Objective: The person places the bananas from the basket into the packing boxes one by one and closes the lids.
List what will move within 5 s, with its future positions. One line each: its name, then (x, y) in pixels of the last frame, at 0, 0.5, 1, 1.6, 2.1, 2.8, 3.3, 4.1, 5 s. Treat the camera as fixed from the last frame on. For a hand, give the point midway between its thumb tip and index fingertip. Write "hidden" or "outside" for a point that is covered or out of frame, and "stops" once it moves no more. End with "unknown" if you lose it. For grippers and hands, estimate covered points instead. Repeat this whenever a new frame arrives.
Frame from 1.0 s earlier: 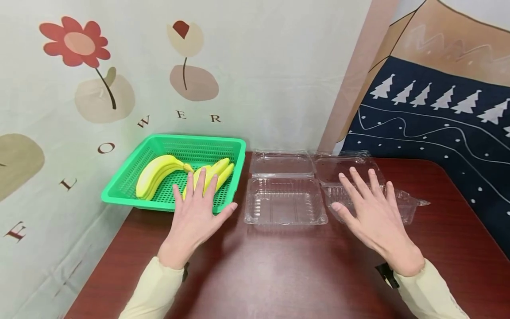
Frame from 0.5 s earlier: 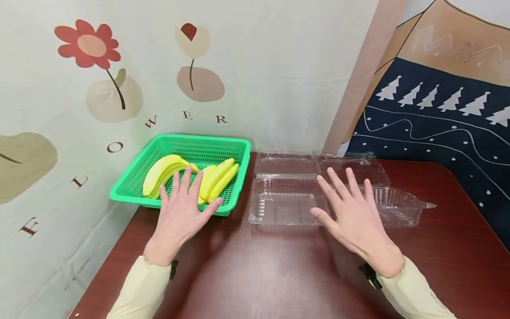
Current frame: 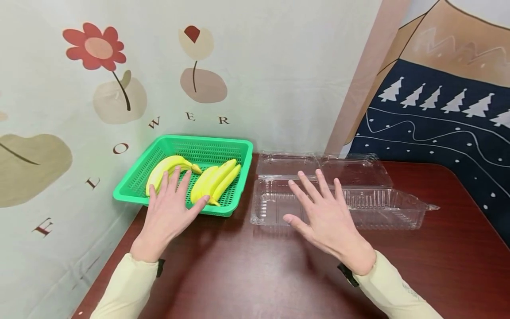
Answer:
yellow banana bunch: (216, 183) (216, 183) (216, 183) (216, 183) (216, 183) (221, 179) (218, 179) (203, 172) (219, 162)
left hand: (191, 184) (185, 181) (189, 177) (202, 171) (211, 173) (211, 178) (206, 175) (192, 167) (206, 159)
right hand: (280, 199) (251, 208) (227, 216) unknown

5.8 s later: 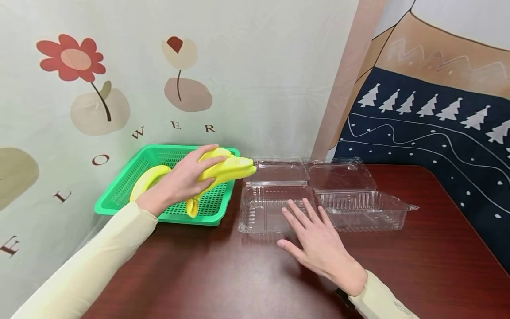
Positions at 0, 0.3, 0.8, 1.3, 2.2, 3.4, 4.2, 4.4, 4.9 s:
yellow banana bunch: (221, 170) (234, 174) (258, 182) (281, 194) (284, 208) (284, 212) (280, 208) stops
left hand: (213, 170) (225, 173) (250, 182) (274, 193) (277, 206) (278, 208) (270, 192) (267, 190) (258, 187)
right hand: (274, 226) (283, 233) (293, 244) (303, 246) (305, 248) (307, 249) (288, 218) (282, 204) (282, 193)

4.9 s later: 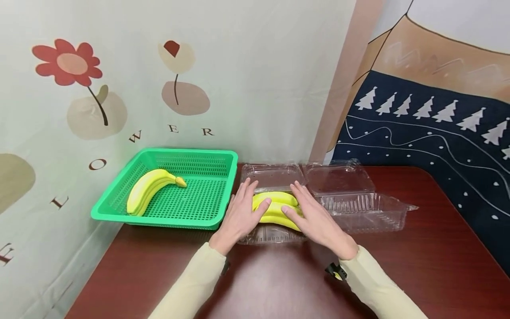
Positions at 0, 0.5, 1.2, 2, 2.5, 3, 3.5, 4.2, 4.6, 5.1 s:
clear plastic clamshell box: (274, 204) (274, 204) (279, 203) (278, 200) (279, 198) (280, 198) (279, 200) (277, 210) (276, 215) (274, 219)
clear plastic clamshell box: (354, 198) (355, 195) (360, 195) (365, 194) (369, 195) stops
left hand: (256, 190) (251, 189) (244, 184) (244, 179) (242, 176) (243, 173) (239, 171) (232, 171) (234, 177) (234, 191)
right hand: (280, 196) (287, 194) (293, 186) (305, 182) (312, 178) (313, 175) (312, 176) (317, 176) (319, 181) (319, 191)

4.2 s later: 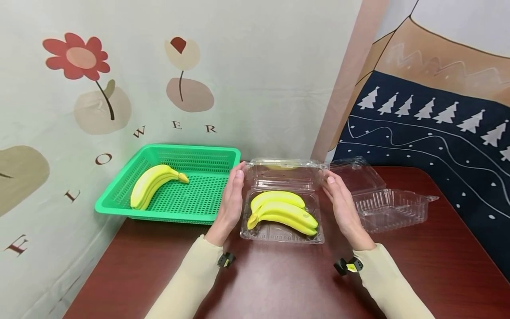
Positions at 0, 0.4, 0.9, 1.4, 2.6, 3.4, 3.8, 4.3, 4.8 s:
clear plastic clamshell box: (283, 203) (283, 206) (283, 211) (283, 214) stops
left hand: (236, 167) (238, 173) (238, 187) (238, 195) (240, 216) (242, 224) stops
right hand: (319, 174) (322, 178) (321, 188) (320, 198) (314, 216) (314, 222) stops

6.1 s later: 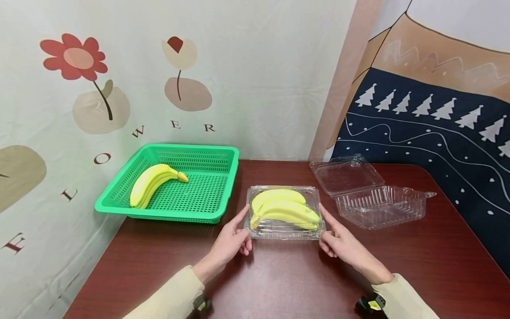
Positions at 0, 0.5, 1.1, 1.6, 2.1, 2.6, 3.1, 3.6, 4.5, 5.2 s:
yellow banana bunch: (284, 209) (284, 209) (284, 209) (284, 209) (284, 209) (282, 205) (278, 198) (277, 193) stops
clear plastic clamshell box: (284, 213) (284, 213) (284, 212) (284, 212) (285, 212) (283, 208) (279, 200) (279, 195) stops
left hand: (242, 220) (242, 220) (241, 218) (244, 219) (251, 219) (251, 216) (248, 207) (247, 202) (246, 212) (214, 201)
right hand: (312, 220) (312, 220) (313, 218) (316, 217) (310, 219) (305, 216) (300, 207) (298, 201) (298, 204) (265, 212)

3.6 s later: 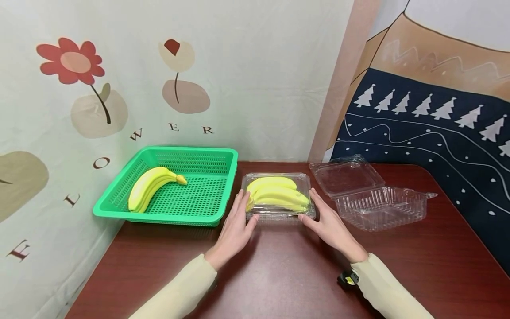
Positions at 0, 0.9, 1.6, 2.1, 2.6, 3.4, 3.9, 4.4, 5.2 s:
yellow banana bunch: (151, 185) (151, 185) (151, 185) (151, 185) (151, 185) (151, 185) (157, 180) (158, 178) (159, 166)
left hand: (246, 204) (245, 215) (212, 204) (185, 189) (161, 176) (154, 168) (146, 175) (143, 173) (145, 158)
right hand: (298, 203) (297, 206) (265, 215) (239, 219) (217, 226) (210, 232) unknown

